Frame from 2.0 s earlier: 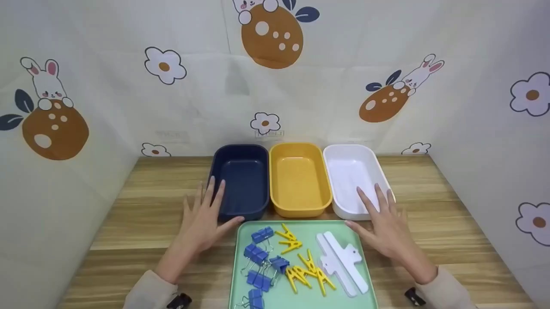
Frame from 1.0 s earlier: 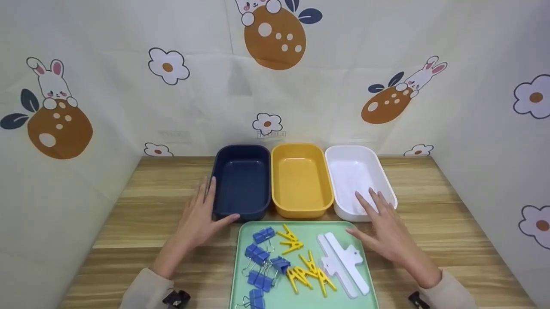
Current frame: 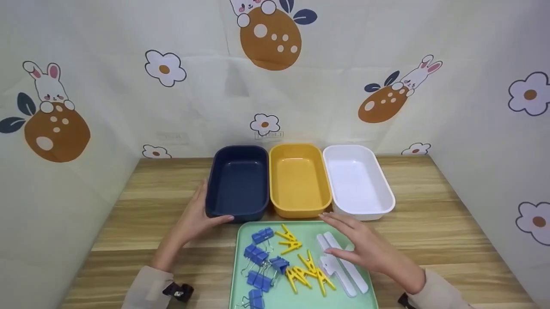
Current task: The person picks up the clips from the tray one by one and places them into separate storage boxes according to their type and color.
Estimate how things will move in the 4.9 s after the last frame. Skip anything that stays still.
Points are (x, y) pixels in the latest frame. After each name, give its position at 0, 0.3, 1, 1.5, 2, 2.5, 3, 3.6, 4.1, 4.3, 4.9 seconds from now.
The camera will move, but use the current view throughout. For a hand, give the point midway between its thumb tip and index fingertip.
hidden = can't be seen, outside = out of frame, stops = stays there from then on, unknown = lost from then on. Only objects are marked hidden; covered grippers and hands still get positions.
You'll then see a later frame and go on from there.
blue binder clip: (279, 264) (279, 264) (279, 264) (279, 264) (279, 265) (278, 263) (278, 254) (277, 234) (275, 221) (273, 215) (265, 201)
right hand: (319, 236) (308, 242) (287, 258) (282, 263) (276, 267) (277, 264) (280, 253) (279, 232) (277, 221) (276, 215) (268, 201)

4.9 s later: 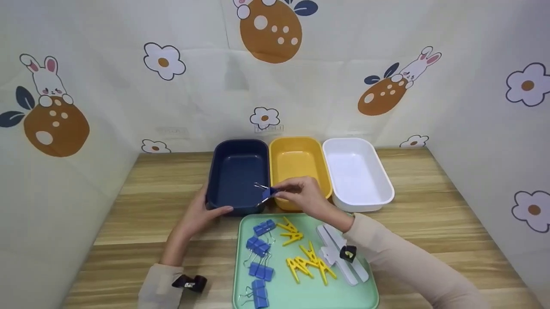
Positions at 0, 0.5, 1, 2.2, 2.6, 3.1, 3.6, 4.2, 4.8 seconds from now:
blue binder clip: (267, 193) (262, 183) (257, 169) (248, 157) (252, 172) stops
right hand: (269, 194) (263, 184) (258, 171) (247, 157) (247, 155) (249, 160) (253, 175) (257, 200) (255, 230)

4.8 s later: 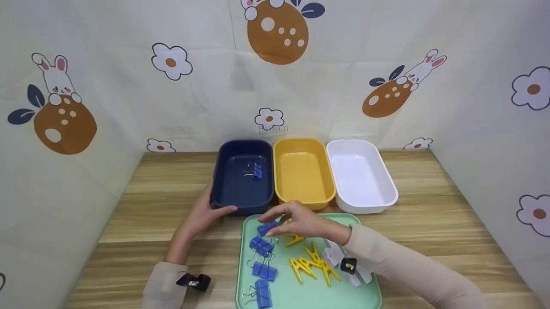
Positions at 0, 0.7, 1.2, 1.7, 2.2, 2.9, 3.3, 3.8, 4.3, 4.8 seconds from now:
blue binder clip: (263, 294) (263, 294) (263, 294) (263, 294) (266, 295) (255, 286) (251, 270) (250, 241) (250, 218) (252, 198)
right hand: (259, 230) (254, 265) (245, 278) (246, 289) (248, 289) (247, 278) (243, 259) (243, 227) (246, 205) (249, 185)

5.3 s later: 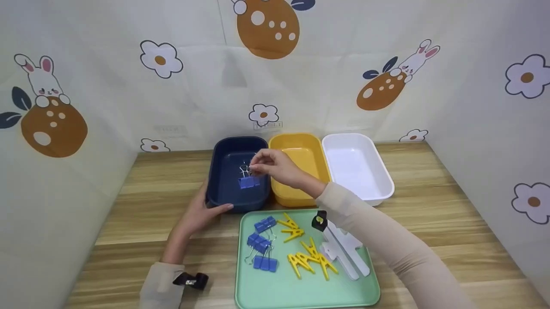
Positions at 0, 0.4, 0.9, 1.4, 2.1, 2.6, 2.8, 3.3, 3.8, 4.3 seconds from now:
blue binder clip: (249, 182) (249, 174) (250, 169) (248, 169) (243, 184) stops
right hand: (248, 169) (249, 163) (249, 158) (247, 157) (246, 153) (249, 156) (252, 160) (255, 177) (258, 197) (262, 217)

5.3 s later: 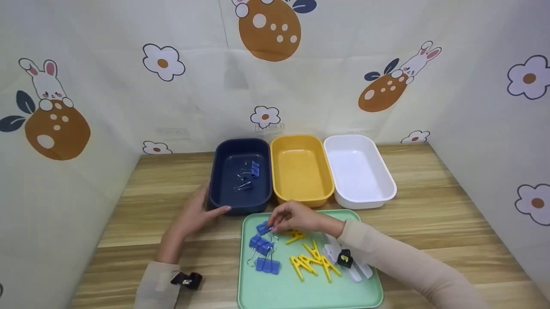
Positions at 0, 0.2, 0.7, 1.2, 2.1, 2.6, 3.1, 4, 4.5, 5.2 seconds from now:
blue binder clip: (266, 227) (265, 228) (266, 227) (266, 223) (262, 200) (261, 186) (257, 174) (248, 168) (244, 173) (239, 199)
right hand: (267, 231) (265, 230) (266, 225) (266, 220) (261, 196) (259, 182) (256, 169) (244, 161) (242, 160) (245, 165)

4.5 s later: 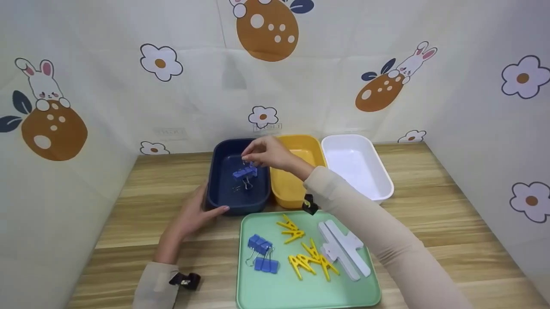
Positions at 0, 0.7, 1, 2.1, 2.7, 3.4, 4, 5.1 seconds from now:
blue binder clip: (242, 173) (238, 199) stops
blue binder clip: (266, 265) (266, 265) (266, 265) (266, 265) (266, 265) (266, 265) (266, 265) (267, 252)
right hand: (240, 160) (243, 165) (245, 168) (259, 198) (266, 228) (267, 248) (264, 254) (262, 245)

